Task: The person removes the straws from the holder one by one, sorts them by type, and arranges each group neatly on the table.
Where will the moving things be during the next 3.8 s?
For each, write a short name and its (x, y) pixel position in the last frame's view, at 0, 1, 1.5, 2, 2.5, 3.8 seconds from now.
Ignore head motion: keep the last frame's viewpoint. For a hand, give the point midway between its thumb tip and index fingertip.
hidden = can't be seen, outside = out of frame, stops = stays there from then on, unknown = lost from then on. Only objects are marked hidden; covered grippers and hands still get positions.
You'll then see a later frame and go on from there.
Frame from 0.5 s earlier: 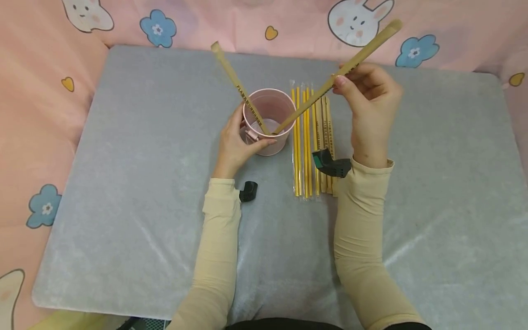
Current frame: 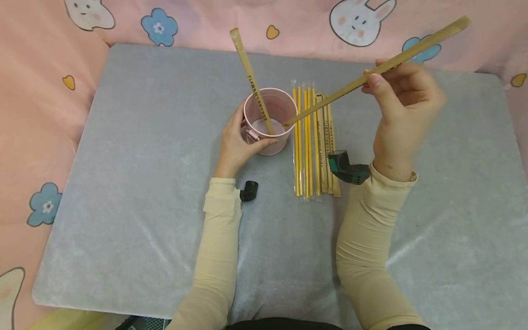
brown paper-wrapped straw: (375, 72) (413, 73) (416, 79) (402, 88) (392, 95) (361, 120)
right hand: (379, 74) (419, 72) (426, 77) (413, 80) (404, 85) (368, 102)

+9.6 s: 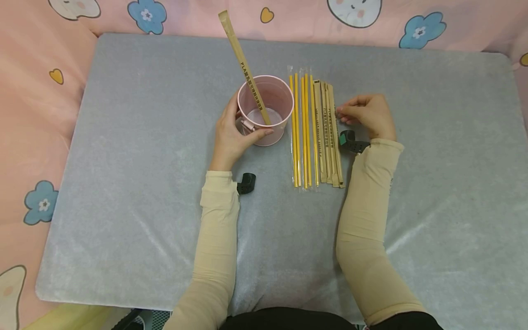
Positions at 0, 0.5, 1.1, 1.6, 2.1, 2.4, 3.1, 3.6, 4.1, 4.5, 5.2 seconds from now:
brown paper-wrapped straw: (245, 68) (245, 68) (245, 68) (245, 68) (245, 68) (245, 68) (245, 68) (245, 68) (245, 68) (243, 69) (241, 78)
right hand: (346, 109) (348, 104) (349, 97) (349, 91) (331, 89) (318, 89) (283, 92) (268, 79) (261, 76) (258, 79) (256, 85)

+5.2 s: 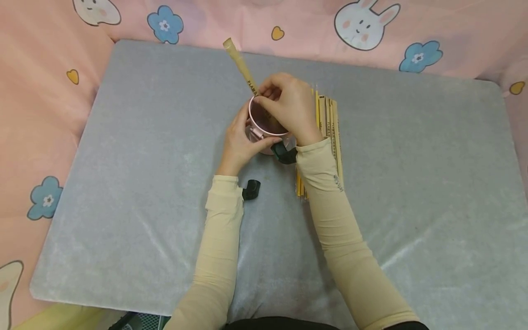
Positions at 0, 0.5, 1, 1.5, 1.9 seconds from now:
brown paper-wrapped straw: (253, 88) (255, 86) (266, 72) (296, 71) hidden
right hand: (268, 96) (270, 96) (275, 88) (294, 92) unknown

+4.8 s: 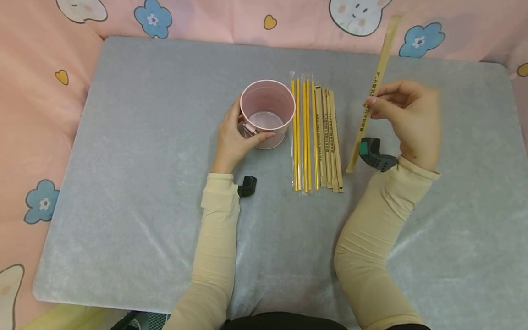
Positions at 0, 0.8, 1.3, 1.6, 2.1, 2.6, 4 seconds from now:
brown paper-wrapped straw: (374, 93) (356, 118) (349, 130) (345, 134) (342, 139) (341, 139) hidden
right hand: (376, 97) (362, 115) (353, 123) (350, 126) (345, 129) (345, 130) unknown

